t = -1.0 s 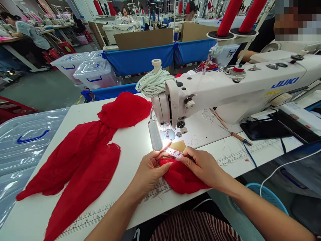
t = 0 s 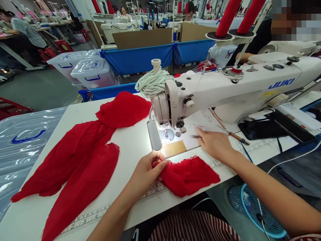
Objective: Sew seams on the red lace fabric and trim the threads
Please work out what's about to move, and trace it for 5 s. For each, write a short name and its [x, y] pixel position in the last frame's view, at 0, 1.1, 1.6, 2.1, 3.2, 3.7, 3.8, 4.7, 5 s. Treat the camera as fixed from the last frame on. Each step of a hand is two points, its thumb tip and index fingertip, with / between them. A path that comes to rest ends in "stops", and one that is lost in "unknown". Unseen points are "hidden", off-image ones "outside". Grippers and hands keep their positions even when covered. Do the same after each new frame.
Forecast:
small red lace fabric piece: [188, 176] [177, 165] [177, 164] [180, 158] [181, 163] [184, 161] [184, 160] [183, 153] [182, 152]
red-handled thread snips: [198, 137] [205, 131] stops
dark-handled awl: [239, 139] [239, 139] [239, 139] [239, 139] [239, 139] [233, 134] [238, 131] hidden hidden
small white and pink label strip: [199, 128] [208, 121] stops
left hand: [171, 160]/[165, 165] [171, 157]/[173, 157] [170, 156]/[172, 156] [166, 152]/[173, 155] [170, 154]/[174, 153] [172, 153]/[173, 155] [170, 152]/[171, 154] [168, 152]/[167, 155] [167, 152]/[168, 155]
right hand: [199, 141]/[194, 131] [176, 145]/[174, 150] [175, 147]/[175, 150] [176, 169]/[171, 168] [181, 155]/[176, 154] [236, 135]/[232, 135] [236, 139]/[231, 137] [182, 164]/[168, 150] [182, 164]/[167, 150]

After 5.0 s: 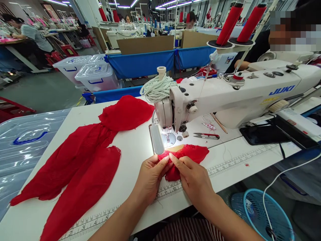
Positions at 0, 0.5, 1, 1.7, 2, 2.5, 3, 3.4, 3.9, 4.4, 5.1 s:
right hand: [184, 168]/[170, 154] [183, 167]/[169, 154] [184, 167]/[169, 155] [182, 169]/[168, 155] [182, 168]/[169, 155] [178, 165]/[168, 155] [183, 169]/[169, 156] stops

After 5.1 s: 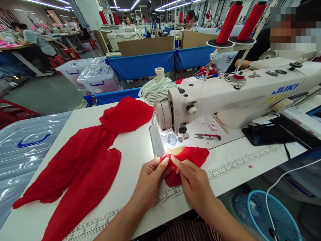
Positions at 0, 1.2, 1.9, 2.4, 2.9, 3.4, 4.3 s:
small red lace fabric piece: [185, 159] [179, 169] [107, 93] outside outside [186, 204] [190, 194]
dark-handled awl: hidden [186, 155] [218, 149] [218, 161] [218, 164] [192, 175] [193, 159]
left hand: [171, 159]/[175, 157] [169, 159]/[173, 163] unknown
right hand: [183, 170]/[170, 156] [186, 162]/[180, 152] [219, 151]/[210, 150] [216, 154]/[206, 150] [216, 154]/[207, 151] [185, 175]/[180, 172] [186, 160]/[181, 159]

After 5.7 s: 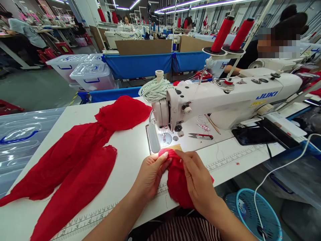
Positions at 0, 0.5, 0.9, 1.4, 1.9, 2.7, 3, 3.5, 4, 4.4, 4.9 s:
right hand: [185, 164]/[174, 152] [184, 165]/[171, 152] [182, 165]/[169, 152] [182, 164]/[170, 151] [182, 165]/[170, 153] [178, 162]/[171, 153] [180, 161]/[172, 152] stops

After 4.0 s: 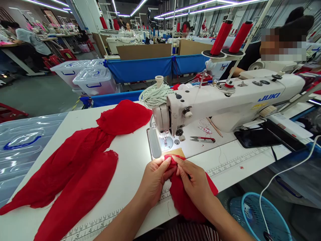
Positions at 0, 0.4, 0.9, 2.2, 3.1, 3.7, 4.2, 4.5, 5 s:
small red lace fabric piece: [182, 191] [181, 187] [181, 187] [182, 188] [181, 188] [182, 191] [192, 191] [193, 193] [191, 200]
dark-handled awl: hidden hidden hidden hidden hidden hidden [212, 160] [199, 159] [181, 158]
left hand: [173, 157]/[178, 157] [173, 156]/[177, 155] [173, 156]/[177, 156] [173, 157]/[178, 155] [172, 156]/[178, 154] [173, 157]/[179, 155] [178, 162]/[184, 164] [181, 163]/[185, 161] [181, 166]/[184, 174]
right hand: [181, 167]/[171, 157] [184, 168]/[171, 156] [184, 168]/[170, 156] [184, 162]/[176, 151] [185, 169]/[172, 157] [180, 163]/[173, 156] [206, 144]/[205, 150] [188, 156]/[182, 156] [180, 163]/[182, 171]

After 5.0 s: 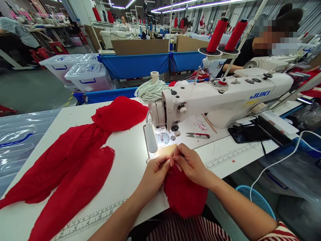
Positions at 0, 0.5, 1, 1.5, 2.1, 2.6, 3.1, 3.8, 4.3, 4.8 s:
small red lace fabric piece: [185, 190] [182, 183] [181, 186] [180, 191] [180, 186] [182, 182] [182, 181] [178, 177] stops
dark-handled awl: [176, 153] hidden hidden hidden [187, 159] [187, 150] [187, 149] hidden hidden hidden
left hand: [176, 160]/[179, 167] [174, 155]/[178, 162] [168, 152]/[175, 152] [167, 151]/[170, 159] [166, 150]/[173, 152] [171, 154]/[176, 153] [174, 159]/[177, 158] [164, 151]/[163, 155] [166, 148]/[166, 152] [166, 148]/[169, 150]
right hand: [175, 157]/[176, 165] [197, 144]/[189, 144] [179, 160]/[177, 161] [177, 167]/[175, 172] [180, 156]/[178, 160] [176, 147]/[179, 155] [177, 146]/[179, 154] [176, 157]/[173, 158] [169, 151]/[165, 150] [170, 148]/[172, 153]

